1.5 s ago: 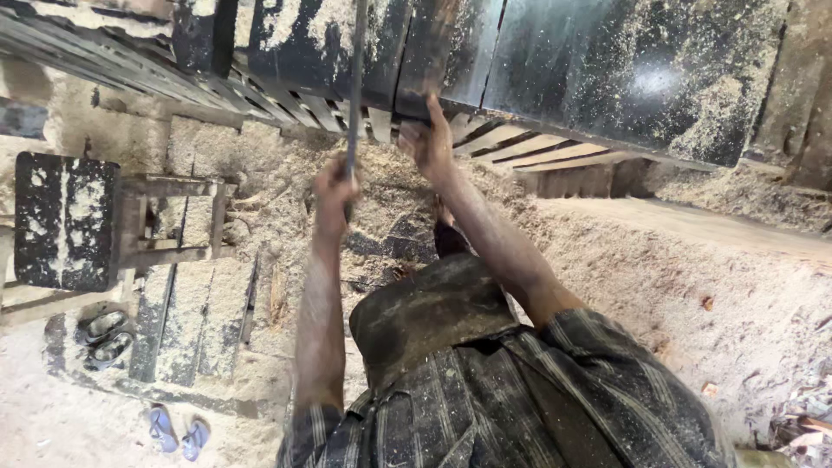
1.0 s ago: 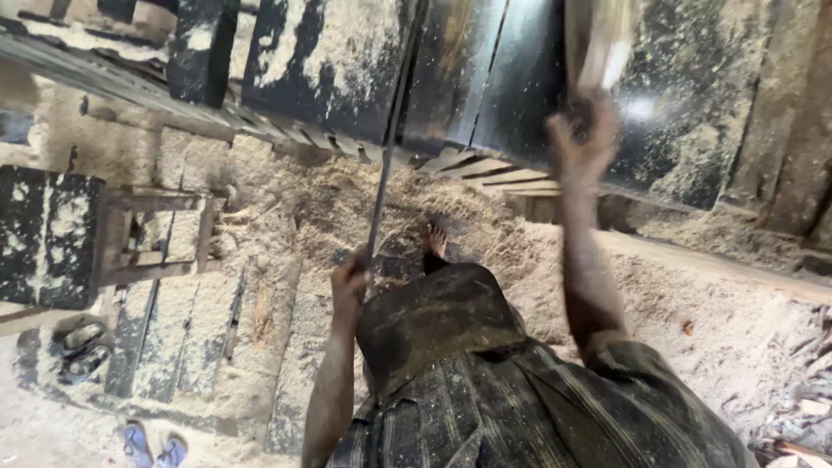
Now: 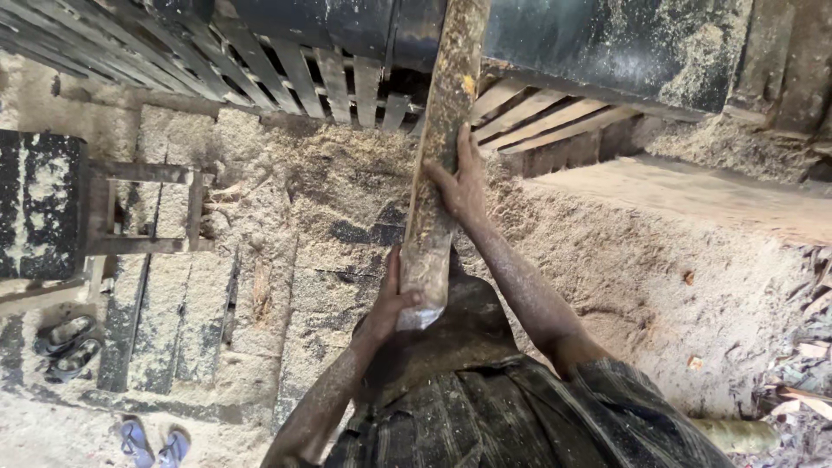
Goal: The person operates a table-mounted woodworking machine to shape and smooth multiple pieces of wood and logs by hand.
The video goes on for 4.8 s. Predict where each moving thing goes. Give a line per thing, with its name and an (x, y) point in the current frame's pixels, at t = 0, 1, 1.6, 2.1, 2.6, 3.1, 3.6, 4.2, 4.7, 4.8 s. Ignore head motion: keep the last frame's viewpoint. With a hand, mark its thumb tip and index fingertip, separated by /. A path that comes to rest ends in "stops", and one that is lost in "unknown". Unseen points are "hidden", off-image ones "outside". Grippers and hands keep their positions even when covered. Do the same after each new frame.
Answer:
sawn wood piece with brown bark: (445, 149) (437, 119) (422, 97) outside hidden hidden hidden hidden hidden hidden
slim lichen-spotted log: hidden hidden hidden hidden (753, 169) (543, 178) (480, 193) (466, 236) stops
left hand: (424, 294)/(404, 247) (428, 273)/(387, 216) (394, 167)/(374, 128) outside (340, 100)/(319, 84) (497, 263)/(482, 212) (475, 262)/(461, 238) (448, 350)/(460, 331) (464, 351)/(470, 337) (461, 358)/(468, 341)
right hand: (429, 164)/(472, 128) (423, 176)/(462, 129) (417, 204)/(437, 137) (590, 159)/(682, 155) (718, 195)/(734, 190) (488, 262)/(469, 251) (448, 286)/(467, 259) (433, 396)/(489, 325) (442, 374)/(495, 304) (441, 380)/(495, 310)

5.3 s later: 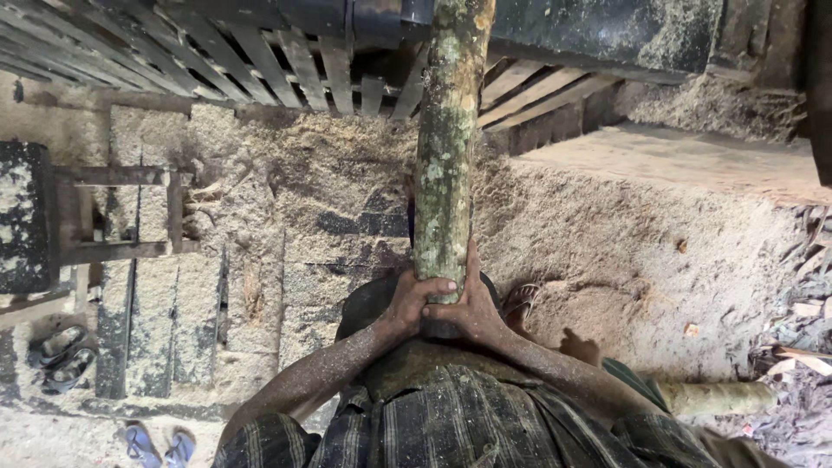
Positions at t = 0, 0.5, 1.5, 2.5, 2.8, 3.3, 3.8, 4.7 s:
slim lichen-spotted log: (450, 156) (457, 134) (449, 93) (447, 5) outside outside outside (486, 181)
left hand: (447, 286)/(455, 274) (450, 270)/(456, 250) (442, 205)/(453, 201) (448, 74)/(435, 48) (442, 6)/outside (434, 87)/(407, 57) (435, 125)/(409, 92) (472, 334)/(454, 278)
right hand: (430, 310)/(479, 240) (432, 295)/(482, 222) (427, 233)/(479, 158) (443, 110)/(484, 43) (449, 30)/outside outside outside (439, 289)/(502, 226)

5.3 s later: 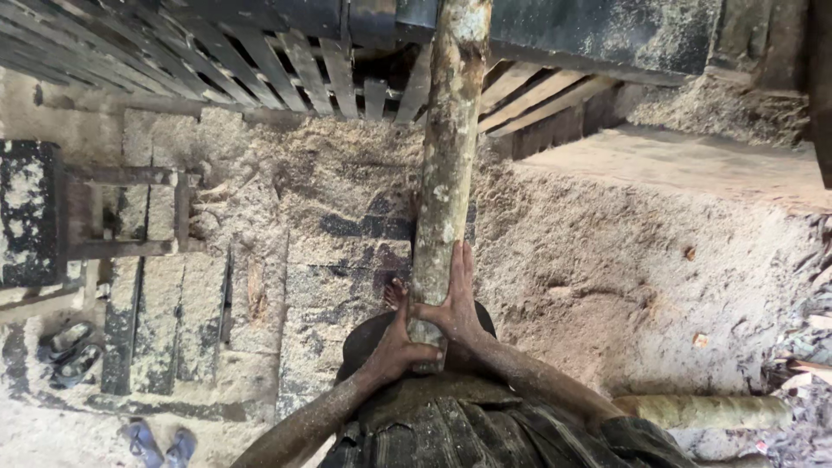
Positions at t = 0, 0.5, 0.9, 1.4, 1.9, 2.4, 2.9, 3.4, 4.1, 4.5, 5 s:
slim lichen-spotted log: (449, 179) (450, 187) (448, 183) (450, 170) (447, 153) (439, 99) (440, 48) outside outside (520, 10) (479, 159)
left hand: (440, 354)/(406, 284) (438, 358)/(405, 293) (438, 361)/(411, 288) (436, 346)/(413, 279) (434, 318)/(416, 260) (430, 232)/(398, 183) (403, 111)/(401, 94) outside (384, 137)/(355, 100) (405, 182)/(369, 148) (451, 319)/(436, 264)
right hand: (413, 309)/(465, 244) (413, 313)/(466, 246) (409, 318)/(463, 250) (409, 303)/(465, 238) (408, 271)/(464, 207) (408, 203)/(460, 143) (440, 66)/(471, 34) (471, 0)/outside (534, 51)/(545, 31) outside (435, 254)/(485, 203)

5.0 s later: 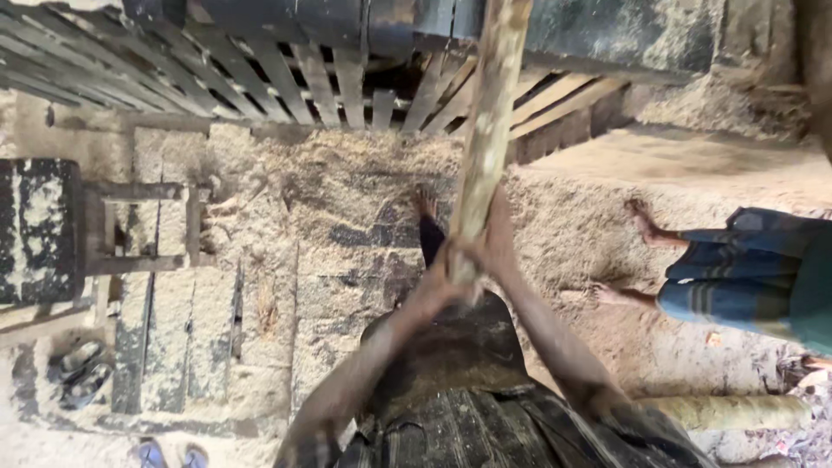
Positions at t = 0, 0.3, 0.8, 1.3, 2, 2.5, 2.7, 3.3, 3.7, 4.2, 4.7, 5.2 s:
long flat dark metal guide bar: (364, 36) (364, 36) (364, 36) (364, 36) (364, 36) (364, 36) (364, 36) (364, 36) (364, 36) (286, 105) (302, 69) (253, 59)
slim lichen-spotted log: (490, 137) (442, 194) (421, 170) (391, 131) (357, 74) outside outside hidden hidden hidden hidden hidden
thick grey-brown log: (818, 72) hidden hidden hidden hidden hidden hidden (742, 235) (648, 210) (545, 167) (554, 136) (563, 119)
left hand: (470, 294)/(453, 243) (428, 385)/(410, 317) (413, 363)/(392, 288) (381, 313)/(370, 247) (331, 171)/(322, 142) (353, 34)/(337, 13) outside (350, 123)/(327, 95) (425, 240)/(424, 225) (282, 180)/(287, 186) outside (408, 91)/(401, 60)
right hand: (451, 232)/(498, 178) (403, 320)/(460, 243) (389, 292)/(442, 220) (358, 241)/(410, 178) (331, 106)/(385, 62) (342, 72)/(379, 44) (357, 71)/(379, 41) (783, 295)/(772, 282) (561, 275)/(595, 279) (533, 252)/(586, 220) (574, 233)/(601, 210) (578, 206)/(622, 173)

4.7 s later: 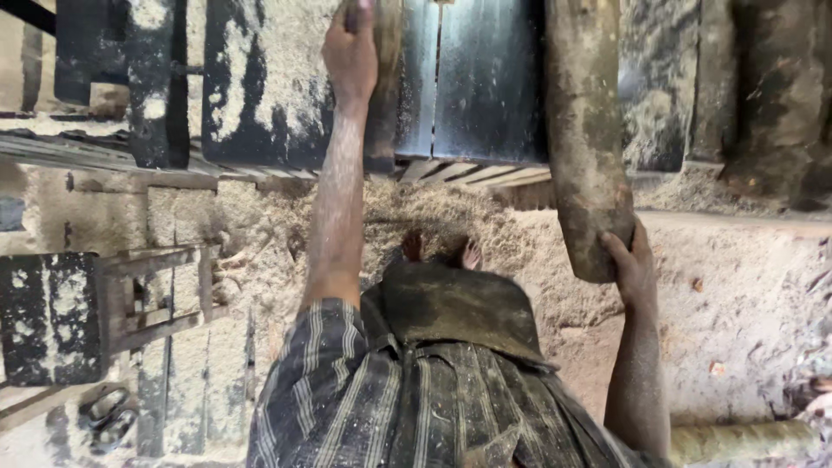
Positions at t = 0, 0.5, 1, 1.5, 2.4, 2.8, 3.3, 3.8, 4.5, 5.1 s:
long flat dark metal guide bar: (335, 78) (321, 207) stops
thick grey-brown log: (588, 137) (594, 121) (574, 112) (479, 188) (473, 306) (473, 303) (484, 276) (486, 257) (488, 243) (489, 224)
left hand: (368, 9)/(363, 8) (432, 101)/(426, 70) (565, 161)/(551, 152) (428, 225)/(457, 220) (448, 434)/(469, 423) (452, 425)/(477, 419) (463, 403)/(483, 398) (459, 373)/(481, 371) (463, 350)/(485, 342) (461, 329)/(483, 328)
right hand: (604, 236)/(629, 213) (607, 209)/(648, 176) (591, 176)/(606, 130) (453, 249)/(497, 198) (458, 442)/(506, 367) (461, 434)/(507, 360) (470, 411)/(518, 340) (469, 380)/(516, 312) (477, 358)/(520, 290) (476, 338)/(516, 272)

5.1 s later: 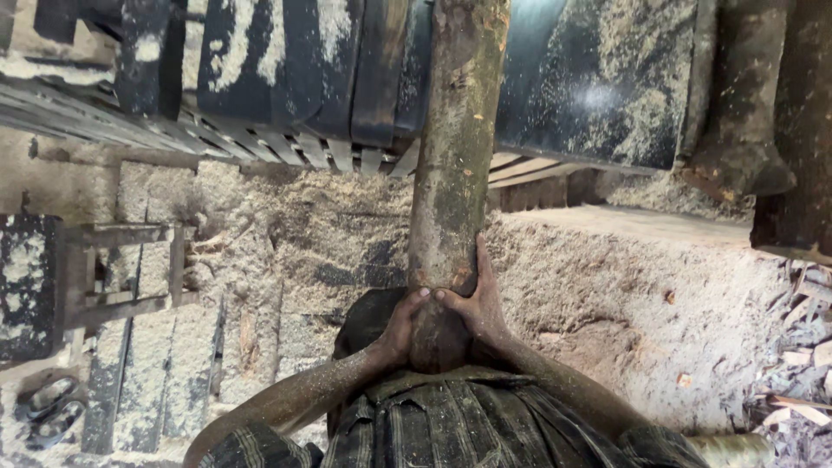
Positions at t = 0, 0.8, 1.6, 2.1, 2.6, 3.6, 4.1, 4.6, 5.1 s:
thick grey-brown log: (455, 179) (454, 118) (458, 41) outside outside (538, 107) (495, 211) (447, 315) (448, 318)
left hand: (422, 289)/(444, 292) (421, 223)/(444, 229) (423, 63)/(442, 79) (394, 117)/(390, 108) (392, 119)/(378, 95) (459, 184)/(434, 153) (469, 251)/(467, 254) (414, 403)/(418, 389) (418, 416)/(420, 401)
right hand: (436, 293)/(479, 235) (433, 223)/(483, 167) (482, 31)/(496, 11) outside outside (609, 190)/(582, 187) (496, 216)/(514, 187) (436, 370)/(478, 323) (439, 379)/(478, 334)

